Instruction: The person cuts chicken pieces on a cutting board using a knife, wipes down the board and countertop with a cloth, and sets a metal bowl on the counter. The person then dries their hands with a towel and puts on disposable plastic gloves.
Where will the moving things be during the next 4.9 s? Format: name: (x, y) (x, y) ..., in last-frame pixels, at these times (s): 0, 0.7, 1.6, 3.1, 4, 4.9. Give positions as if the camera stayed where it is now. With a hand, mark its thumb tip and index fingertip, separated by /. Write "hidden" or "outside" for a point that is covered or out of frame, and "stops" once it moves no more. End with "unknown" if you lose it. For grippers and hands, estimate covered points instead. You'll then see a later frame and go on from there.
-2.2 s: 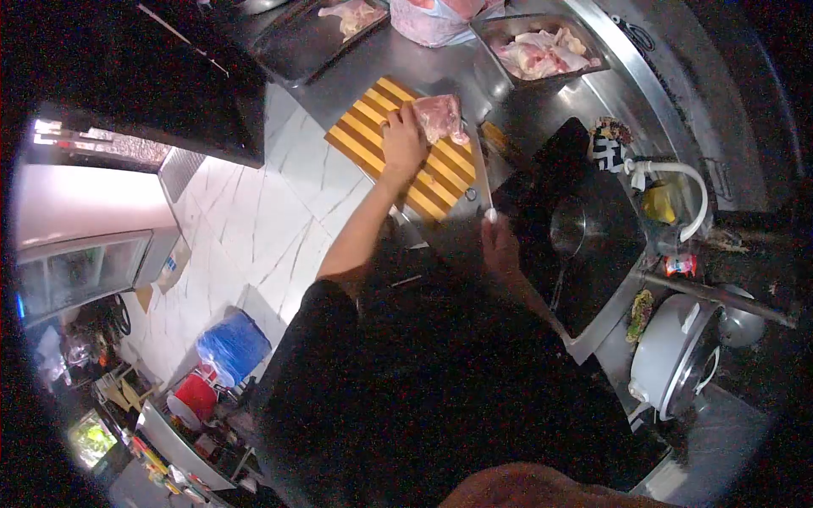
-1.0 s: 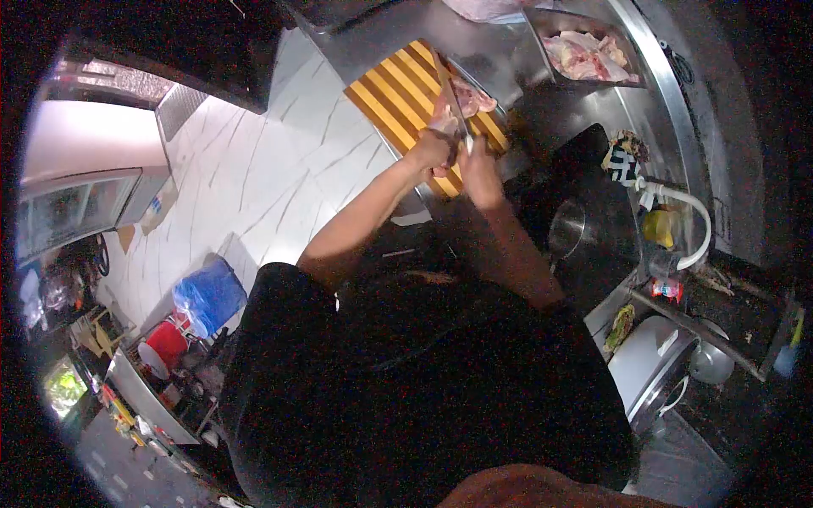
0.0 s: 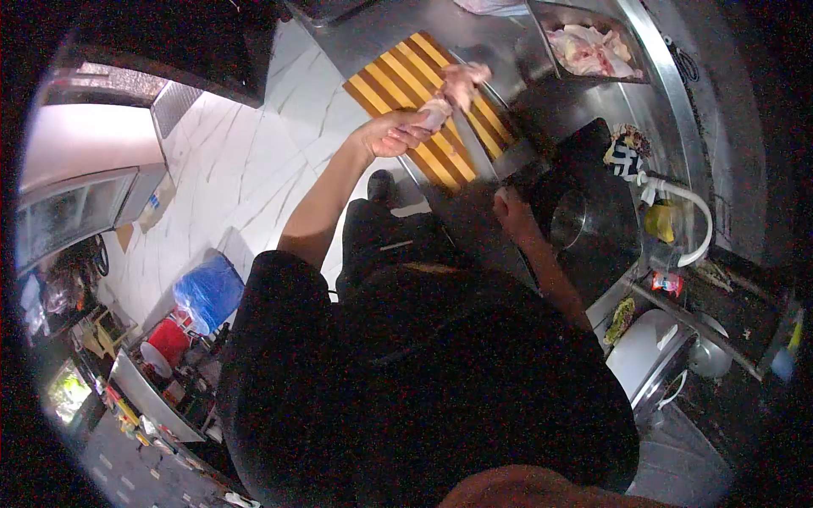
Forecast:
long knife with white handle: (478, 155) (471, 138) (501, 78) (501, 78) (516, 87) (463, 149)
cleaver with yellowish handle: (499, 97) (499, 97) (500, 91) (469, 116) (484, 72) (484, 72)
raw chicken drumstick: (433, 113) (437, 110) (436, 112) (424, 128) (432, 118) (438, 119)
raw chicken thigh: (464, 83) (477, 105) (474, 109) (492, 122) (471, 110) (471, 110)
left hand: (427, 111)/(432, 124) (439, 127)/(421, 116) (430, 134)/(408, 117) (406, 157)/(391, 155) (432, 146)/(414, 110) (432, 146)/(418, 112)
right hand: (498, 198)/(501, 194) (485, 189)/(490, 184) (529, 124)/(541, 109) (488, 164)/(491, 167) (529, 121)/(539, 113) (473, 184)/(487, 175)

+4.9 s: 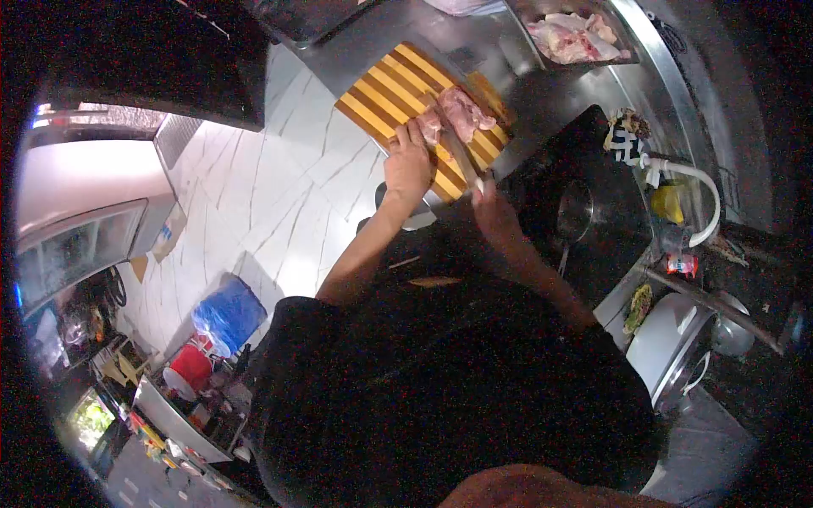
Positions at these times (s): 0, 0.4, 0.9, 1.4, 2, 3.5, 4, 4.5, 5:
long knife with white handle: (459, 152) (458, 146) (461, 146) (440, 135) (429, 117) (410, 113) (490, 174) (450, 163) (455, 167)
raw chicken drumstick: (429, 126) (407, 112) (429, 124) (397, 123) (400, 144) (412, 138) (429, 127) (411, 128) (412, 127)
left hand: (427, 153)/(409, 122) (404, 140)/(385, 116) (426, 152)/(406, 128) (396, 155)/(378, 131) (399, 163)/(387, 158) (422, 166)/(410, 161) (420, 143)/(431, 154) (411, 152)/(399, 150) (414, 141)/(402, 144)
right hand: (472, 186)/(485, 176) (475, 186)/(488, 182) (475, 182)/(492, 172) (453, 174)/(469, 168) (445, 158)/(462, 148) (429, 151)/(444, 142) (504, 224)/(515, 221) (469, 208)/(480, 202) (478, 208)/(489, 196)

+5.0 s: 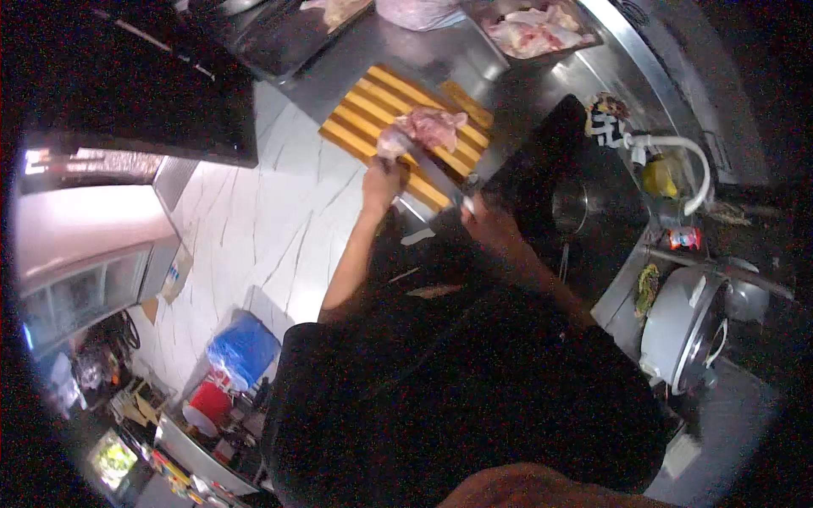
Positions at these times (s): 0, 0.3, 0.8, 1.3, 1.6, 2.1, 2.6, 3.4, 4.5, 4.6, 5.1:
long knife with white handle: (438, 175) (521, 188) (512, 182) (471, 151) (454, 153) (443, 160) (401, 104) (484, 158) (483, 136) (484, 140) (472, 142)
raw chicken drumstick: (393, 144) (445, 71) hidden hidden hidden hidden hidden hidden hidden hidden hidden
raw chicken thigh: (434, 128) (434, 128) (447, 121) (408, 123) (409, 122) (407, 121) (406, 125) (408, 110) (340, 13) (347, 11) hidden
raw chicken drumstick: (316, 5) (316, 5) (316, 5) (316, 5) (316, 5) (316, 5) (316, 5) (316, 5) hidden hidden outside
raw chicken thigh: (343, 10) (343, 10) (343, 10) (343, 10) (343, 10) (343, 10) (343, 10) (343, 10) (343, 10) (343, 10) outside
left hand: (396, 157)/(385, 161) (434, 86)/(424, 90) (442, 132)/(444, 109) (405, 127)/(403, 123) (407, 122)/(400, 120) (400, 124)/(395, 128) (400, 125)/(393, 130) (391, 115)/(395, 114) (342, 6)/outside (336, 7)/outside outside
right hand: (465, 212)/(475, 199) (534, 249)/(542, 240) (523, 239)/(524, 227) (492, 205)/(500, 198) (474, 201)/(484, 197) (466, 204)/(477, 200) (422, 134)/(432, 127) (508, 210)/(513, 202) (505, 193)/(498, 181) (504, 200)/(500, 186) (492, 207)/(490, 195)

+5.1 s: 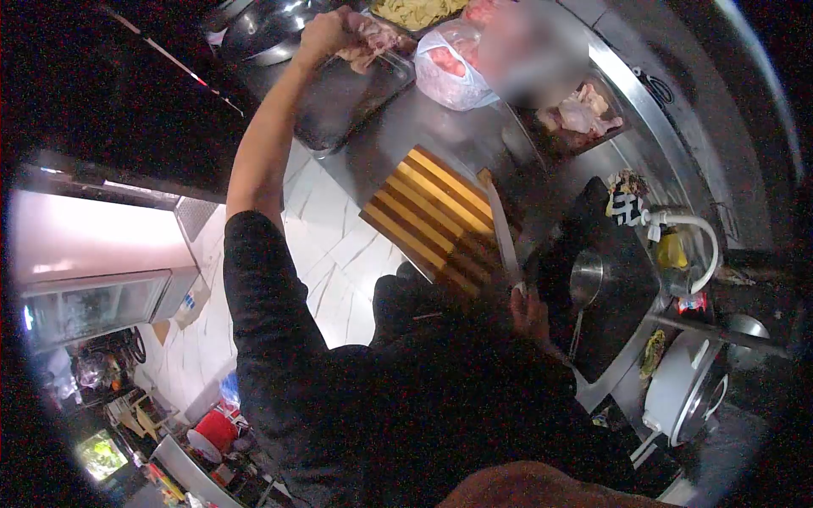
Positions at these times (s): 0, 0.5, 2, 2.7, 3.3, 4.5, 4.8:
long knife with white handle: (504, 237) (509, 268) (470, 265) (477, 261) (435, 212) (470, 244) (454, 223)
raw chicken drumstick: (352, 28) (325, 49) (442, 220) (436, 221) (432, 230) (441, 235) (448, 237)
raw chicken thigh: (372, 42) (351, 57) (467, 202) (462, 196) (461, 195) (476, 216) (479, 214)
left hand: (341, 35)/(337, 18) (334, 55)/(309, 50) (459, 248)/(427, 232) (442, 232)/(443, 235) (438, 229)/(440, 239) (441, 246)/(429, 226) (444, 254)/(433, 229)
right hand: (518, 299)/(517, 290) (526, 320)/(519, 314) (484, 300)/(490, 296) (500, 303)/(506, 296) (456, 232)/(466, 226) (494, 283)/(503, 274) (473, 253)/(484, 241)

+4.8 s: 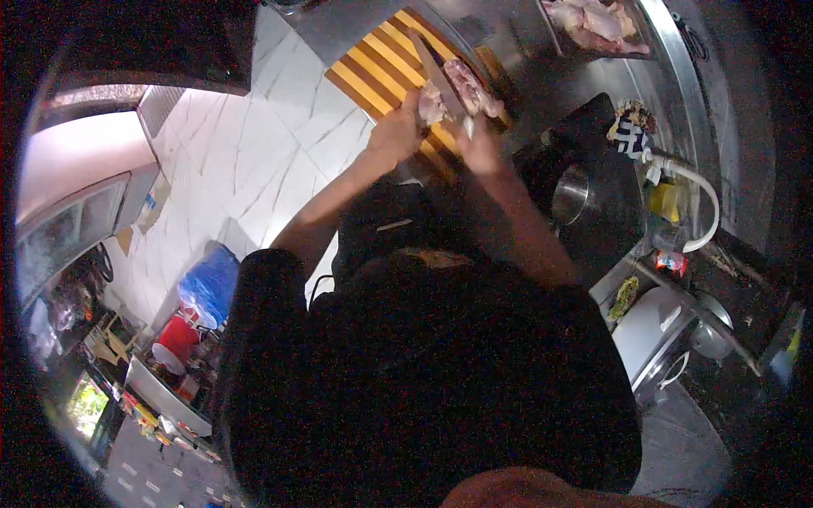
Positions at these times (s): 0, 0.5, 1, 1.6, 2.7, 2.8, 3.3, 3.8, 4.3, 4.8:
long knife with white handle: (442, 84) (538, 92) (549, 108) (549, 108) (549, 108) (549, 108) (545, 99) (451, 132) (444, 122) (433, 102)
cleaver with yellowish handle: (478, 47) (478, 47) (477, 46) (465, 91) (490, 63) (487, 51) stops
raw chicken drumstick: (431, 105) (426, 106) (420, 110) (413, 118) (421, 113) (422, 111) (426, 109) (424, 109) (422, 115) (397, 112)
raw chicken thigh: (471, 89) (468, 101) (467, 100) (450, 105) (466, 107) stops
left hand: (423, 125)/(412, 96) (426, 131)/(402, 98) (412, 136)/(387, 122) (406, 154)/(397, 147) (411, 140)/(402, 104) (428, 134)/(431, 98) (421, 127)/(412, 102) (422, 125)/(408, 99) (424, 129)/(409, 107) (401, 123)/(381, 106)
right hand: (457, 129)/(472, 120) (545, 135)/(562, 128) (491, 74)/(505, 63) (490, 167)/(490, 168) (501, 87)/(517, 72) (501, 76)/(515, 61) (543, 137)/(553, 125) (469, 190)/(480, 183) (458, 176)/(472, 161) (455, 145)/(466, 135)

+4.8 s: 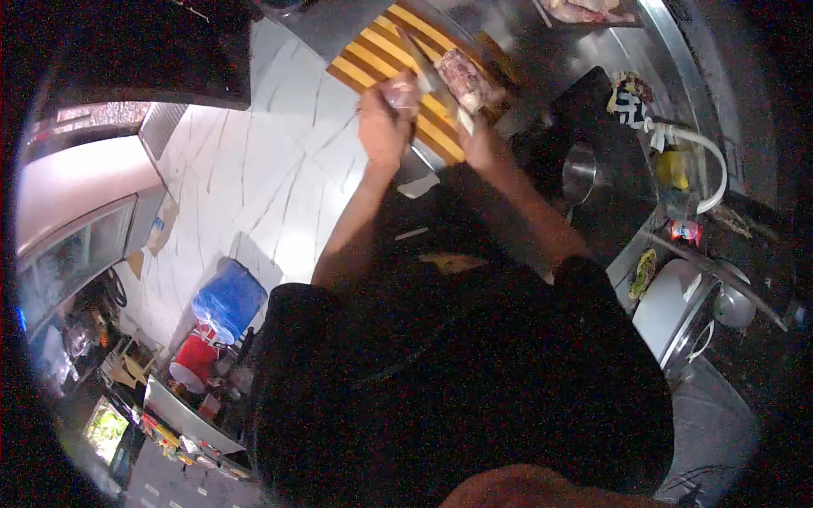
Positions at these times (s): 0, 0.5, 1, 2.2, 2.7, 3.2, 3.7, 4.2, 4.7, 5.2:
long knife with white handle: (436, 80) (435, 81) (459, 129) (456, 120) (442, 124) (430, 78) (502, 128) (484, 111) (444, 93) (460, 123)
raw chicken drumstick: (401, 94) (409, 99) (417, 108) (407, 98) (412, 107) (427, 108) (416, 72) (414, 76) (411, 78) (404, 74)
left hand: (406, 104)/(385, 90) (408, 117)/(400, 92) (415, 120)/(406, 97) (383, 64)/(412, 69) (389, 71)/(421, 84) (408, 88)/(423, 95) (408, 63)/(389, 43) (409, 89)/(417, 104) (417, 95)/(409, 101) (397, 86)/(401, 101)
right hand: (461, 125)/(471, 115) (450, 117)/(464, 115) (473, 165)/(485, 159) (494, 186)/(505, 174) (474, 182)/(481, 164) (453, 144)/(467, 132) (522, 193)/(538, 185) (507, 182)/(514, 176) (462, 144)/(475, 134) (483, 177)/(483, 159)

